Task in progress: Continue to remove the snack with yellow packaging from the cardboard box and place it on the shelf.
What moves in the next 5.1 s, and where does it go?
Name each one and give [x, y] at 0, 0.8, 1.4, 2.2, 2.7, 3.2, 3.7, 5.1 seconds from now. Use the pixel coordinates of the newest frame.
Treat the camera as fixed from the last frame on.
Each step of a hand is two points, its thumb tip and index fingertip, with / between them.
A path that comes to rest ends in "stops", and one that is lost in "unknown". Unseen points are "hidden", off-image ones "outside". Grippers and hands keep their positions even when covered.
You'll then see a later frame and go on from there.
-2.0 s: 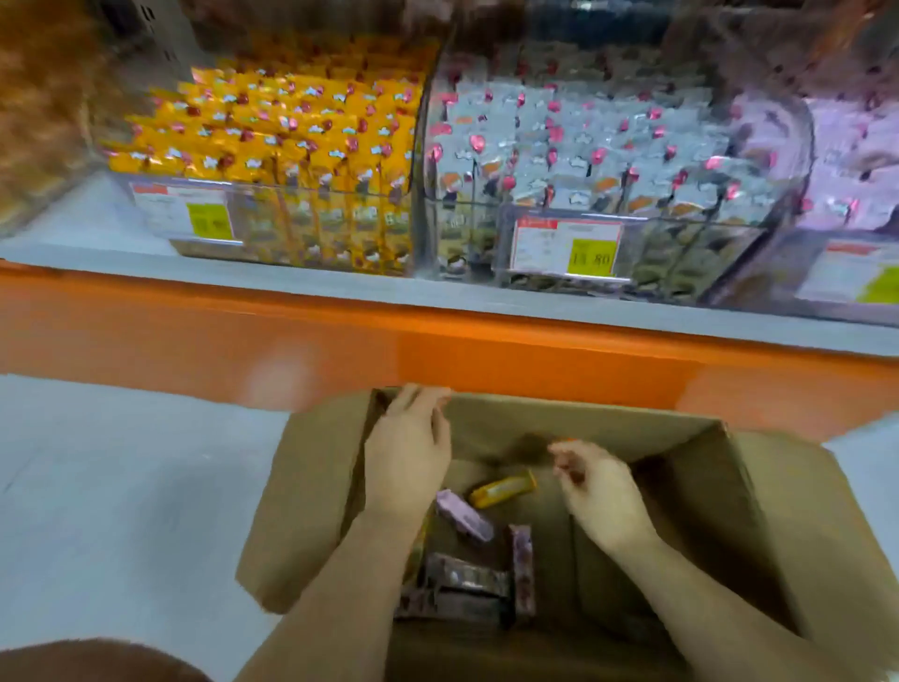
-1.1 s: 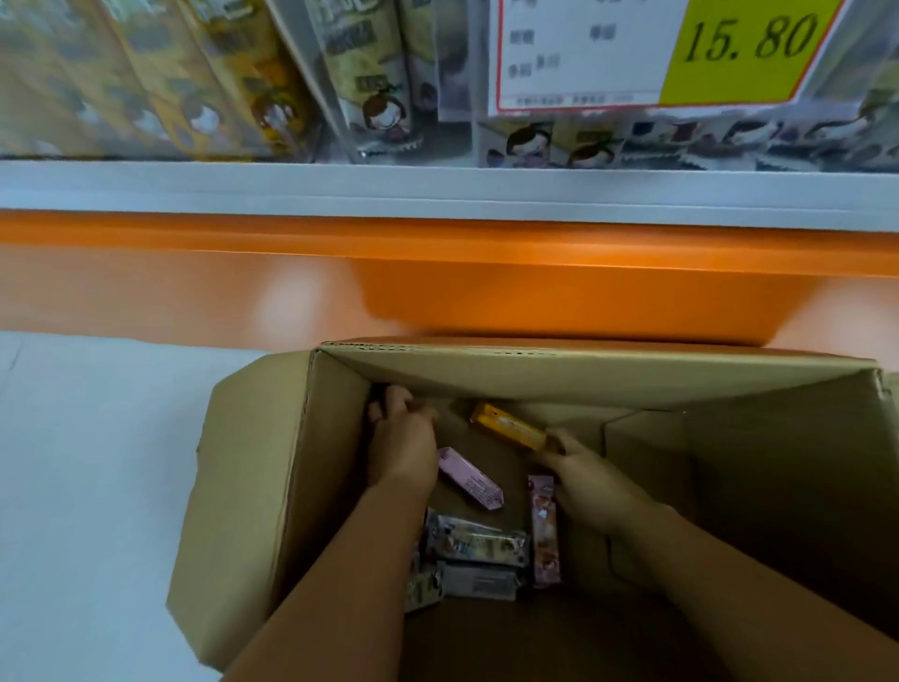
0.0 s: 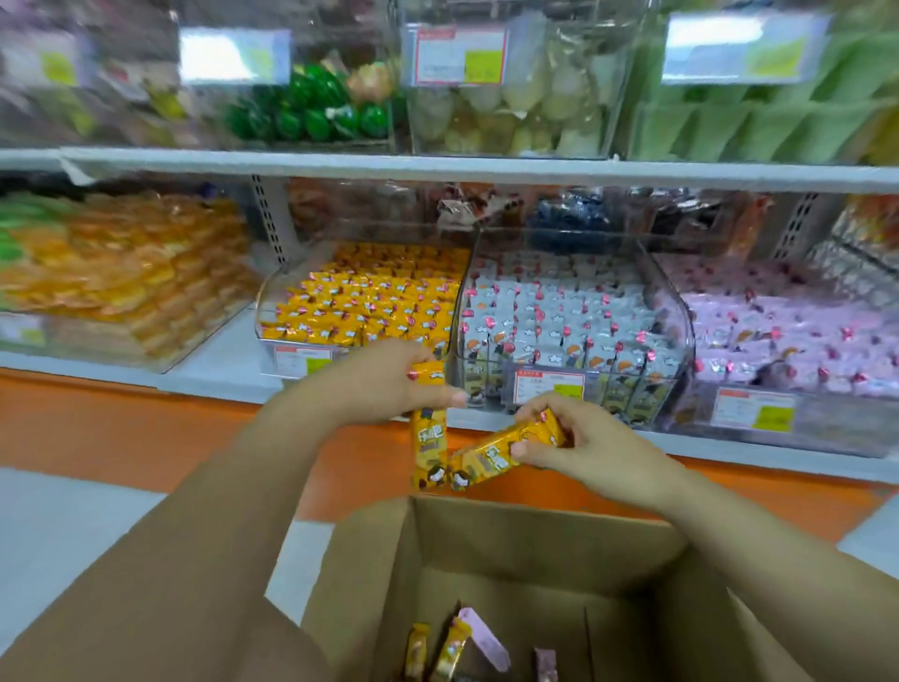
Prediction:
yellow snack packet: [506, 450] [392, 300] [345, 281] [390, 327] [375, 327] [391, 343] [411, 331] [410, 331]
yellow snack packet: [430, 429] [352, 275] [348, 277] stops
left hand: [466, 391]/[422, 367] [345, 276]/[337, 249] [348, 275]/[340, 236] [357, 300]/[360, 300] [365, 313]/[361, 313] [362, 320]/[365, 316] [402, 326]/[407, 294] [402, 326]/[403, 306]
right hand: [507, 445]/[512, 426] [400, 296]/[411, 267] [339, 287]/[345, 270] [376, 319]/[382, 319] [368, 303]/[372, 307] [374, 320]/[375, 326] [412, 344]/[434, 325] [411, 336]/[423, 317]

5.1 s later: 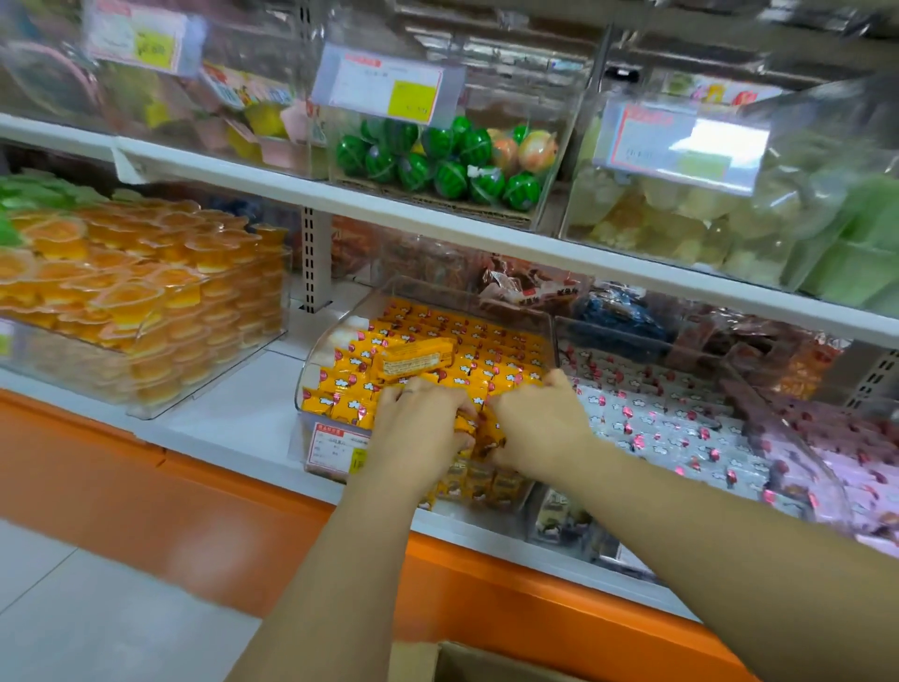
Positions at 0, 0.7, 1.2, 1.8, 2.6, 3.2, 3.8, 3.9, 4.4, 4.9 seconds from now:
yellow snack packet: [414, 357] [419, 353] [488, 344] [476, 411] [473, 401] [458, 448] hidden hidden hidden hidden
left hand: [478, 427]/[479, 400] [403, 359]/[385, 350] [457, 379]/[445, 363] [449, 410]/[447, 406] [480, 376]/[464, 359] [450, 422]/[460, 418] [475, 500]/[491, 495] [501, 572]/[516, 564] outside outside
right hand: [483, 439]/[499, 417] [476, 379]/[478, 371] [509, 309]/[501, 336] [476, 389]/[475, 359] [471, 408]/[475, 362] [451, 437]/[471, 447] [561, 594]/[542, 567] [589, 665]/[571, 641] outside outside

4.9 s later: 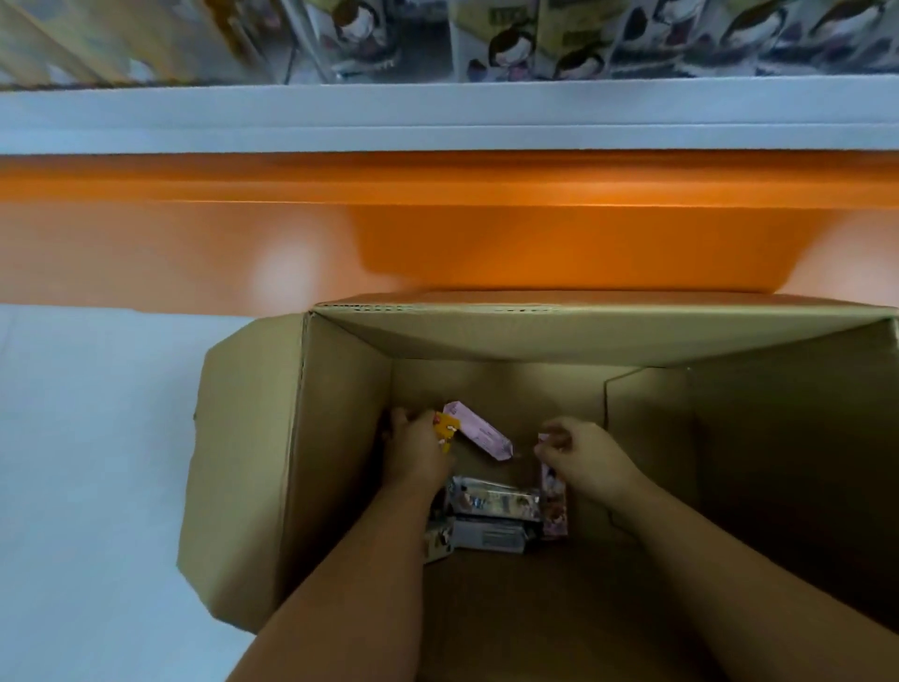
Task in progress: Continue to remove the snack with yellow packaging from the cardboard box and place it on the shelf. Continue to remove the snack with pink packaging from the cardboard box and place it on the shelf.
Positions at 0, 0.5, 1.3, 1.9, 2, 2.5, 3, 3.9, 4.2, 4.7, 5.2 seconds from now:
yellow snack packet: [454, 458] [504, 426] hidden hidden hidden hidden hidden hidden hidden hidden hidden
yellow snack packet: [444, 429] [518, 394] hidden hidden hidden hidden hidden hidden hidden hidden hidden
pink snack packet: [479, 430] [479, 430] [479, 430] [479, 430] [479, 430] [479, 430] [479, 430] [479, 430] [479, 430] [479, 430] [506, 436]
pink snack packet: [553, 498] [553, 498] [553, 498] [553, 498] [553, 498] [553, 498] [553, 498] [553, 498] [553, 498] [553, 498] [565, 480]
left hand: [444, 446]/[434, 416] [525, 404]/[513, 342] unknown
right hand: [534, 444]/[540, 421] [498, 385]/[509, 344] unknown

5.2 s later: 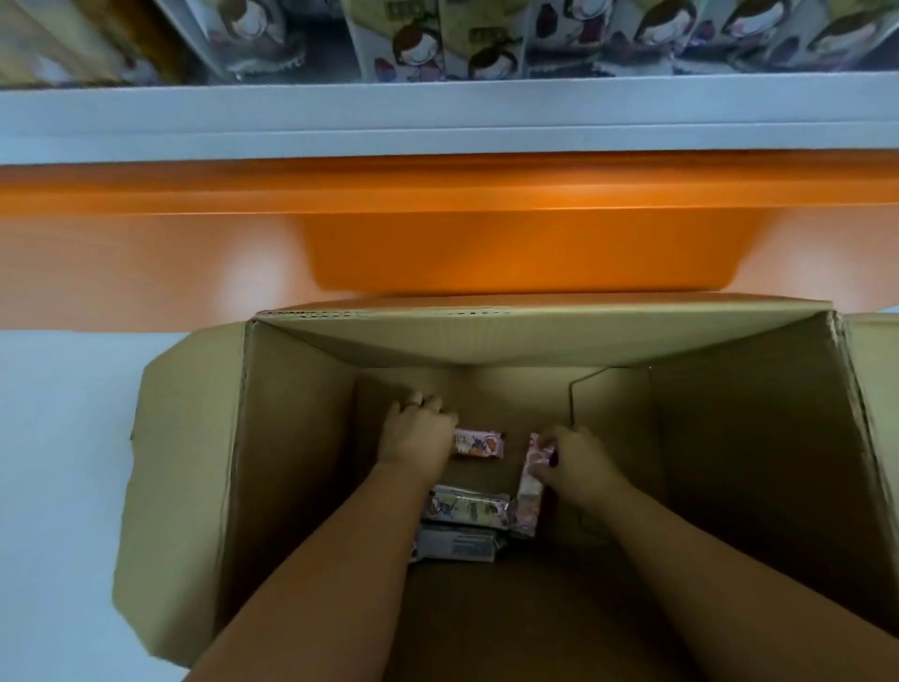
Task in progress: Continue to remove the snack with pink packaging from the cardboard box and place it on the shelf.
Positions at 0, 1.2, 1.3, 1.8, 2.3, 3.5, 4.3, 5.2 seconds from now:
pink snack packet: [473, 443] [589, 391] [686, 351] hidden hidden hidden outside outside
pink snack packet: [532, 485] outside hidden hidden hidden hidden hidden hidden
left hand: [445, 431]/[449, 413] [623, 455]/[615, 398] [782, 438]/[726, 347] unknown
right hand: [531, 460]/[536, 433] [829, 415]/[793, 305] outside unknown

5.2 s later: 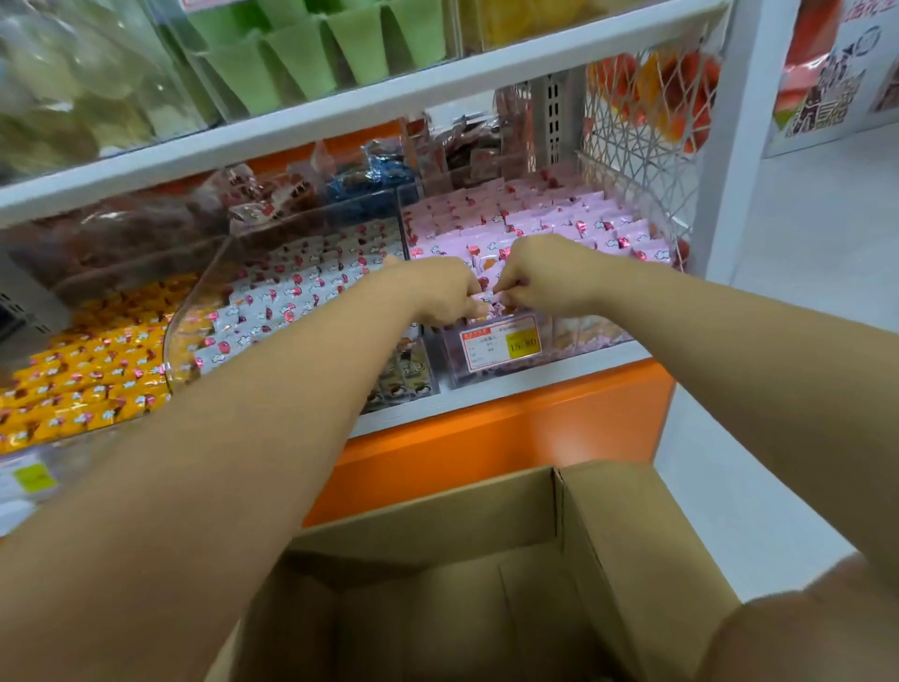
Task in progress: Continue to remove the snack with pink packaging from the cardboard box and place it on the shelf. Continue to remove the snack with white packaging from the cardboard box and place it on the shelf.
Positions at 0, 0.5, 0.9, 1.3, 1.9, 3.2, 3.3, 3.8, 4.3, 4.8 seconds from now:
white snack packet: outside outside outside outside outside [352, 662] [352, 641] [280, 560] [319, 478] [232, 428]
white snack packet: outside outside outside outside outside [415, 661] [416, 625] [379, 461] [339, 420] [279, 477]
white snack packet: outside outside outside outside outside outside [411, 663] [366, 513] [314, 456] [251, 442]
left hand: [490, 299]/[472, 304] [493, 305]/[475, 289] [487, 298]/[483, 280] [327, 477]/[346, 470] [349, 649]/[355, 624] [351, 681]/outside [347, 663]/[350, 661] [278, 536]/[289, 511] [292, 441]/[309, 412] [205, 460]/[251, 389]
right hand: [500, 287]/[496, 298] [508, 288]/[510, 299] [522, 291]/[511, 280] [448, 438]/[436, 430] [436, 648]/[429, 617] outside/[437, 677] [426, 659]/[434, 644] [395, 504]/[411, 482] [354, 467]/[331, 421] [330, 478]/[277, 431]

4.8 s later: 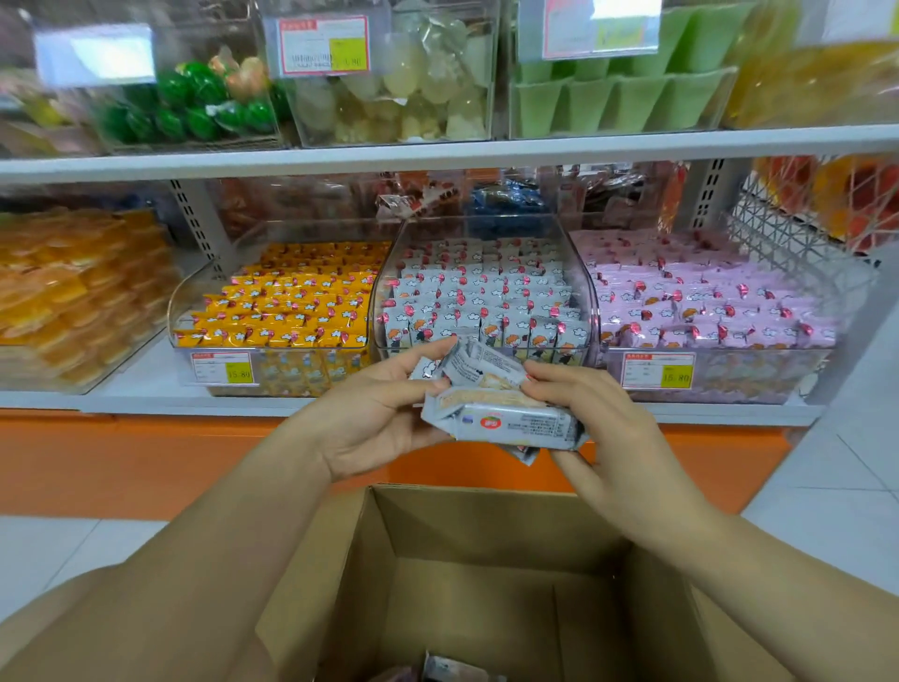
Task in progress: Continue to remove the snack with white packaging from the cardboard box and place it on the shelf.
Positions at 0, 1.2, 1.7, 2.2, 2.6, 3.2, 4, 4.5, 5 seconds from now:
white snack packet: [471, 371] [438, 390] [459, 414] [490, 395] [474, 411] [463, 406] [387, 298] [416, 332] [416, 337]
white snack packet: [503, 420] [548, 374] [564, 346] [575, 363] [569, 380] [566, 408] [546, 305] [533, 301] [530, 301]
white snack packet: [494, 385] [494, 394] [475, 377] [501, 352] [503, 368] [529, 379] [512, 300] [500, 301] [497, 300]
left hand: [448, 390]/[469, 346] [473, 416]/[477, 364] [451, 375]/[453, 367] [481, 374]/[483, 356] [492, 392]/[491, 362] [503, 416]/[502, 377] [406, 297]/[401, 259] [431, 333]/[437, 313] [428, 331]/[431, 303]
right hand: [546, 432]/[517, 382] [536, 422]/[529, 389] [576, 369]/[565, 381] [545, 392]/[539, 391] [567, 347]/[551, 374] [565, 381]/[562, 378] [520, 301]/[534, 258] [499, 290]/[534, 281] [494, 290]/[507, 246]

